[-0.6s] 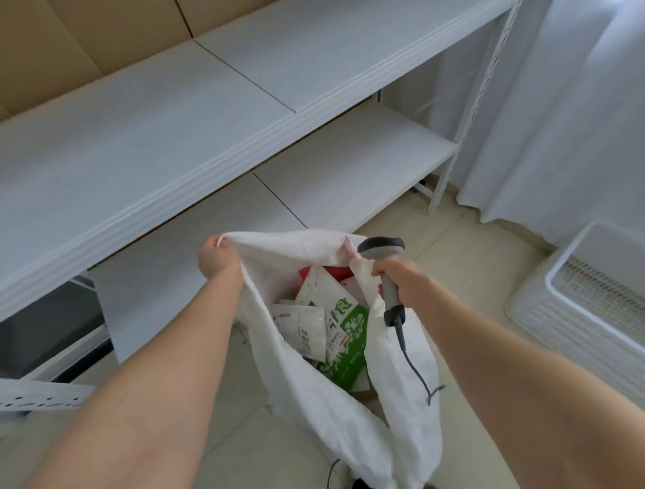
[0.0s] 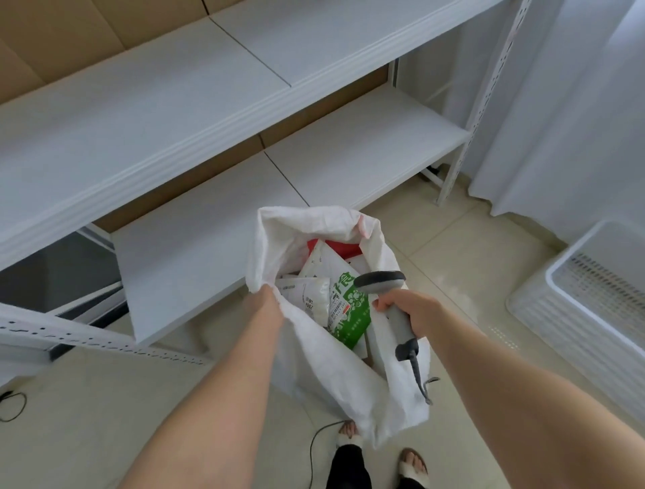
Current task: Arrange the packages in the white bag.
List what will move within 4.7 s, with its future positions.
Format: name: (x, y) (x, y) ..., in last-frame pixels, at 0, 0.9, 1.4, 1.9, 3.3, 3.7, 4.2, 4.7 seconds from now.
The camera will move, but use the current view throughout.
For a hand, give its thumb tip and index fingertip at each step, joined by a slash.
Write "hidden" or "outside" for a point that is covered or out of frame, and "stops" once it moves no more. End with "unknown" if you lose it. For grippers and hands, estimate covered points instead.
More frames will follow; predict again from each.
white woven bag: (340, 321) (336, 311) (327, 307) (335, 320) (340, 321) (349, 308) stops
grey corded barcode scanner: (394, 308) (393, 288) (396, 263) (354, 274) (391, 256) (467, 263) (568, 227) (547, 121)
left hand: (274, 287)/(269, 294) (322, 372)/(317, 373) (267, 377)/(254, 378) (278, 290)/(283, 250) (268, 268)/(261, 244) (328, 271)/(314, 252) (451, 245)/(448, 233) (488, 139)/(480, 134)
right hand: (376, 314)/(379, 311) (379, 294)/(379, 288) (378, 265)/(385, 262) (338, 278)/(343, 275) (375, 260)/(383, 255) (449, 267)/(448, 262) (543, 227)/(555, 224) (534, 123)/(540, 120)

